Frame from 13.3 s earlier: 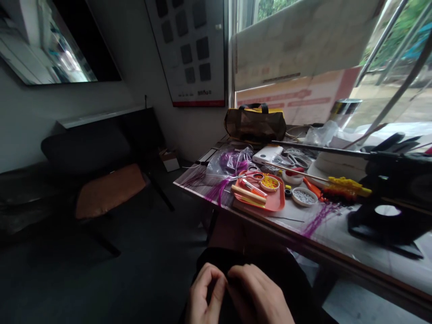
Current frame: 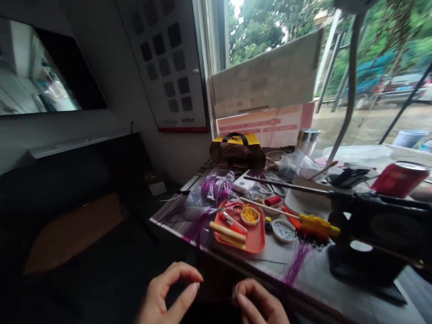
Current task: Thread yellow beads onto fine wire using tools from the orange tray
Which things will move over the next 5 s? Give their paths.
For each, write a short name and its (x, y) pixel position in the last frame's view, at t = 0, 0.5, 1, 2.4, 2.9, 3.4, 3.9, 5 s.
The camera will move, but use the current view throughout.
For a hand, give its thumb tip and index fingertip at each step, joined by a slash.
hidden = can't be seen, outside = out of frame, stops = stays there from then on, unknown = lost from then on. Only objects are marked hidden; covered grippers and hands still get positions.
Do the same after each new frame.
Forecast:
left hand: (194, 285)/(197, 285) outside outside outside outside outside outside outside

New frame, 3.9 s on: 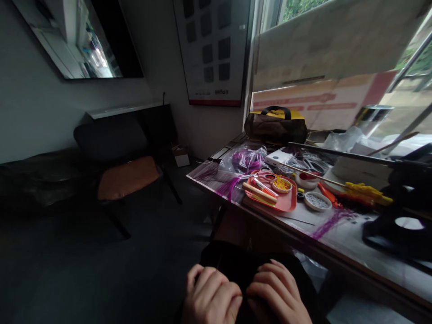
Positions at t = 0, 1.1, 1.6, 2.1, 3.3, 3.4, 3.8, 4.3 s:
red lighter: (265, 188) (262, 186) (273, 182) (250, 265) (228, 267) (217, 275) (219, 279) (221, 279)
left hand: (234, 287)/(236, 298) (228, 238)/(240, 273) (225, 237)/(234, 273) (223, 250)/(228, 287) (198, 260)/(201, 300) (191, 266)/(194, 310) (195, 271)/(200, 316) (199, 271)/(203, 316)
right hand: (250, 292)/(250, 294) (266, 185)/(268, 190) (268, 197)/(263, 200) (257, 246)/(254, 297) (228, 249)/(234, 291) (219, 252)/(224, 298) (221, 261)/(224, 289) (223, 262)/(224, 290)

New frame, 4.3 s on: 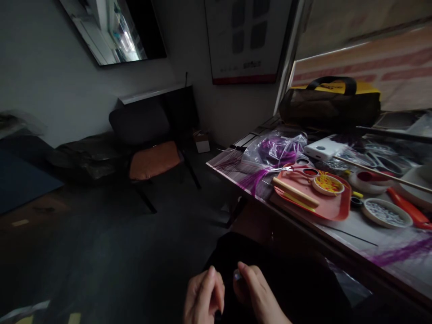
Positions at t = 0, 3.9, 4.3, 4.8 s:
red lighter: (238, 277) (305, 189) stops
small yellow strip on fine wire: hidden hidden (268, 260) (258, 302)
left hand: (214, 266)/(217, 311) (234, 244)/(238, 268) (247, 277)/(245, 274) (253, 267)/(252, 272)

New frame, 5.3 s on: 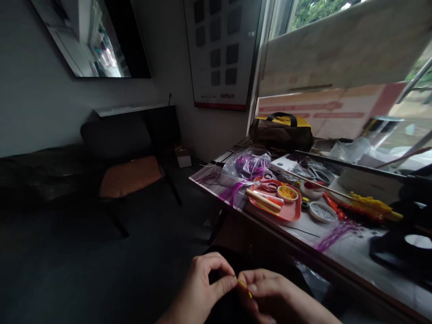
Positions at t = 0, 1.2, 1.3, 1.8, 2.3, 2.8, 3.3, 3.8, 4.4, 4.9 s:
small yellow strip on fine wire: (244, 288) (235, 268) (236, 268) (235, 271) (240, 262) (239, 262) (241, 261) (243, 257) stops
left hand: (239, 276)/(237, 284) (237, 268)/(236, 275) (237, 267)/(236, 275) (237, 265)/(234, 272) (243, 269)/(238, 270) (239, 261)/(239, 267) (242, 268)/(238, 271) (241, 266)/(239, 269) (244, 263)/(244, 273) (243, 267)/(239, 266)
right hand: (248, 290)/(247, 295) (238, 259)/(243, 271) (239, 258)/(244, 270) (238, 266)/(245, 276) (245, 259)/(249, 267) (246, 256)/(250, 266) (243, 254)/(249, 265) (241, 264)/(240, 272) (241, 255)/(243, 268) (256, 260)/(251, 254)

